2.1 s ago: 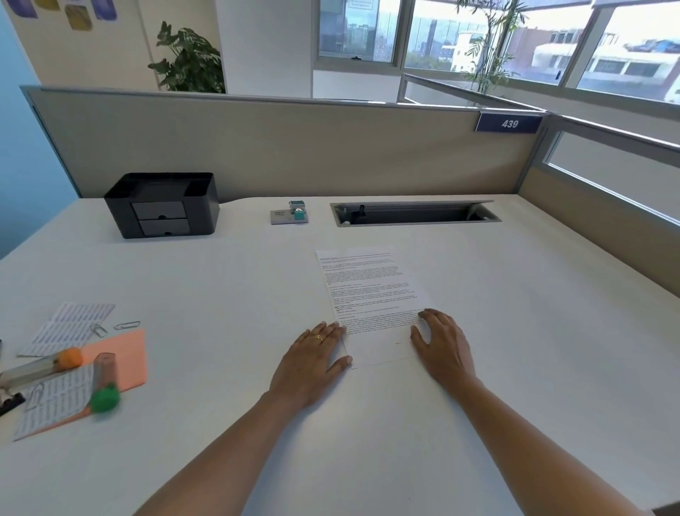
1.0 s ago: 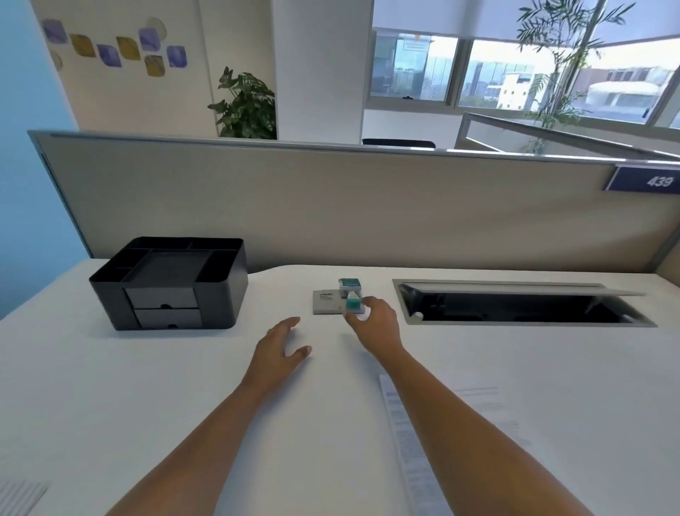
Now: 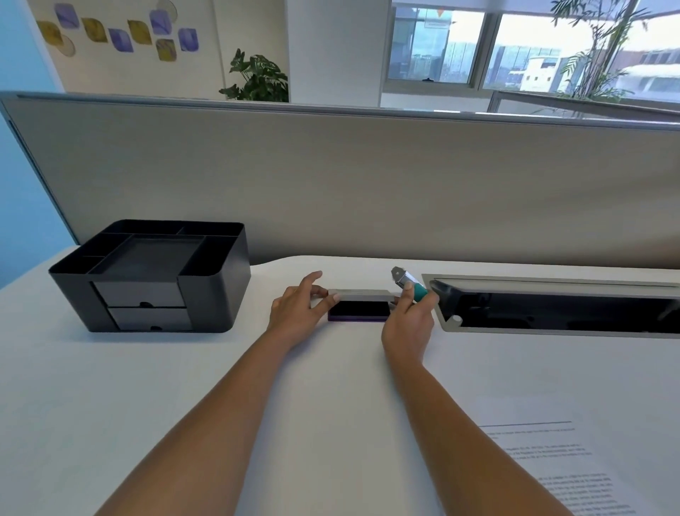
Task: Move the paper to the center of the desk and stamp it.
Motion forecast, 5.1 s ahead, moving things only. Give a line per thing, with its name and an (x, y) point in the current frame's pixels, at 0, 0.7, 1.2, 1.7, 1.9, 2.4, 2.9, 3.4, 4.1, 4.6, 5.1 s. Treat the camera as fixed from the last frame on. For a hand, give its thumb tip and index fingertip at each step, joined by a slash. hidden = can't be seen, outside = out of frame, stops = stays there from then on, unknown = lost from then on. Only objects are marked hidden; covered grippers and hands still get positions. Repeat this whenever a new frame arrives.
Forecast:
teal-handled date stamp: (410, 284) (416, 285) (417, 285) (424, 283) (420, 285) (413, 283) (370, 284) (364, 283) (365, 280) stops
ink pad with gray lid: (359, 306) (362, 309) (363, 309) (362, 302) (361, 301) (359, 303) (348, 303) stops
left hand: (334, 289)/(322, 269) (345, 304)/(334, 269) (352, 306)/(331, 270) (331, 253)/(319, 272) (332, 258)/(318, 270) (352, 322)/(319, 274) stops
right hand: (413, 284)/(412, 294) (419, 285)/(421, 293) (420, 286)/(422, 295) (427, 286)/(427, 292) (423, 286)/(425, 293) (415, 282)/(420, 288) (362, 269)/(374, 277) (357, 275)/(372, 273) (357, 273)/(373, 270) (356, 266)/(371, 267) (357, 265)/(372, 267)

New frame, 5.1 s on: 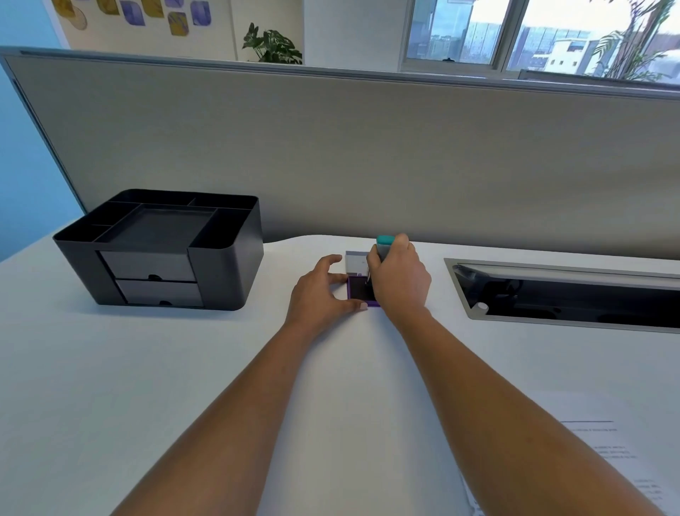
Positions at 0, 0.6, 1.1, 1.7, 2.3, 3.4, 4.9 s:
teal-handled date stamp: (385, 255) (384, 257) (405, 263) hidden hidden outside hidden
ink pad with gray lid: (361, 284) (360, 284) (379, 283) stops
left hand: (368, 303)/(339, 256) (368, 302)/(339, 257) (362, 352)/(334, 300) unknown
right hand: (379, 245)/(394, 248) (379, 248)/(394, 248) (398, 239)/(412, 250) unknown

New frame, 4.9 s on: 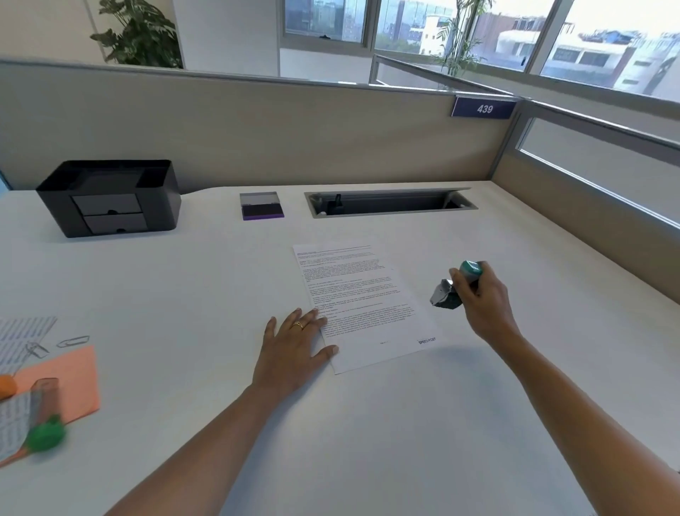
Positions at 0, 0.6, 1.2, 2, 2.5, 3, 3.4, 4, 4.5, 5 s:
teal-handled date stamp: (456, 286) (349, 289) (301, 215) (293, 200) (295, 198) (299, 195) (297, 196) (274, 197) stops
left hand: (335, 346)/(326, 314) (313, 318)/(311, 299) (233, 229)/(235, 233) (246, 194)/(240, 196) (229, 189)/(230, 189) (237, 183)/(236, 181) (253, 216)/(247, 204) stops
right hand: (452, 268)/(462, 281) (341, 273)/(349, 279) (302, 216)/(307, 221) (293, 203)/(299, 203) (293, 200)/(300, 201) (297, 198)/(303, 199) (294, 198)/(302, 200) (270, 200)/(278, 200) stops

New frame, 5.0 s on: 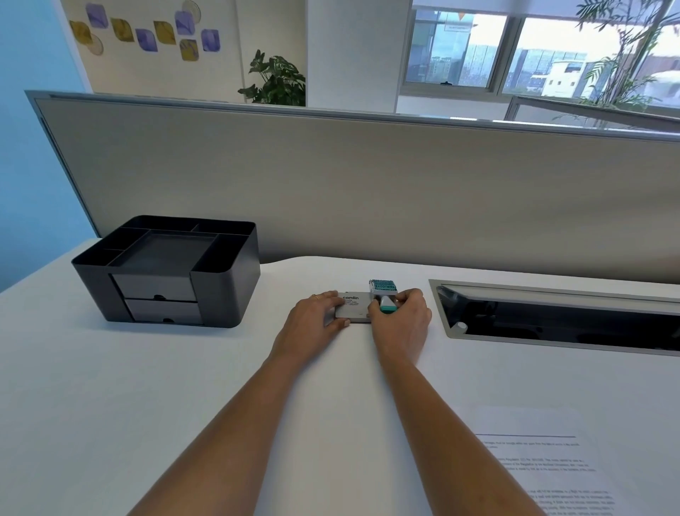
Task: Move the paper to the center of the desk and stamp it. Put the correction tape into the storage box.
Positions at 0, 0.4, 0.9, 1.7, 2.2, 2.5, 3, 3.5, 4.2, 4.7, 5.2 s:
clear tube with orange cap: hidden hidden hidden outside outside outside outside outside (7, 258) (194, 216) (212, 253)
clear tube with green cap: hidden hidden hidden outside outside outside outside outside (128, 331) (232, 251) (240, 269)
left hand: (347, 317)/(343, 294) (344, 317)/(335, 289) (320, 368)/(306, 332) outside outside outside outside outside (64, 261)/(72, 216) (212, 224)/(221, 198) (220, 258)/(237, 241)
right hand: (380, 299)/(396, 298) (366, 304)/(408, 293) (349, 354)/(385, 337) outside outside outside unknown

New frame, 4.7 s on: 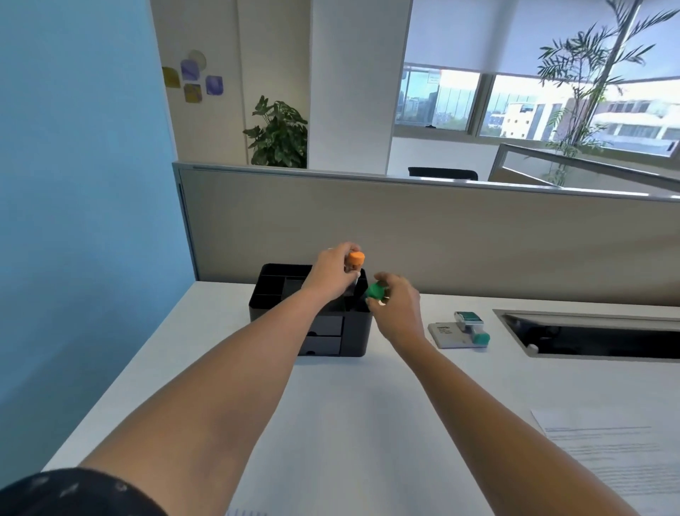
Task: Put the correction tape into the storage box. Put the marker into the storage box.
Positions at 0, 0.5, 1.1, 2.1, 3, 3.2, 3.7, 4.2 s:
clear tube with orange cap: (355, 268) (358, 295) hidden (351, 306) stops
clear tube with green cap: (371, 294) (373, 308) hidden hidden hidden hidden hidden hidden
left hand: (357, 272)/(358, 251) (355, 299)/(361, 284) (352, 298)/(354, 291) (239, 493)/(247, 470) outside outside outside outside
right hand: (370, 297)/(374, 275) (364, 300)/(360, 300) (365, 309)/(356, 304) outside/(284, 514) unknown

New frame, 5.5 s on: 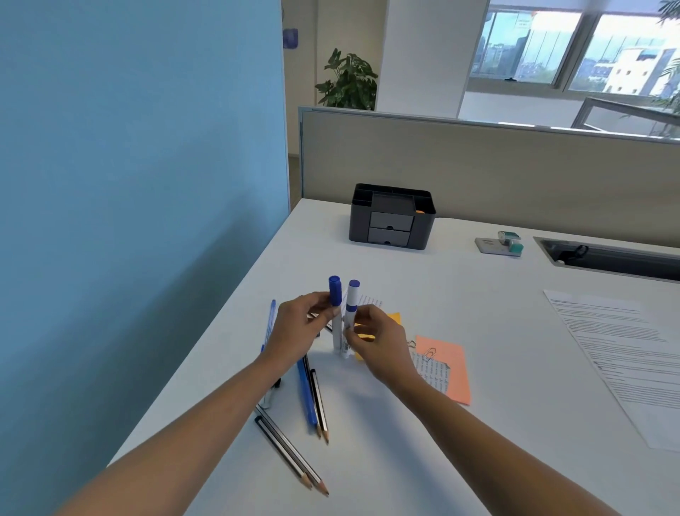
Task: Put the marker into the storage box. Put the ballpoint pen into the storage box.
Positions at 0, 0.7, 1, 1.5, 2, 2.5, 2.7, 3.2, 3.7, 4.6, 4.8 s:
white marker with blue cap: (336, 312) (341, 301) (355, 256) (380, 200) (367, 162) (355, 186) (355, 189) stops
white marker with blue band: (350, 316) (351, 303) (364, 260) (387, 204) (375, 166) (356, 187) (357, 189) stops
left hand: (336, 306)/(336, 291) (343, 311)/(344, 294) (356, 272)/(358, 256) (365, 205)/(359, 201) (364, 223)/(355, 195) (364, 229)/(354, 197) (365, 229)/(356, 197) (369, 233)/(357, 204) (346, 280)/(343, 258) (245, 352)/(277, 339) (256, 349)/(283, 339)
right hand: (345, 327)/(347, 314) (339, 319)/(338, 307) (349, 277)/(348, 265) (375, 221)/(376, 213) (365, 177)/(367, 171) (358, 199)/(359, 189) (360, 201)/(361, 191) (364, 215)/(362, 201) (345, 276)/(343, 259) (324, 389)/(291, 393) (327, 384)/(301, 386)

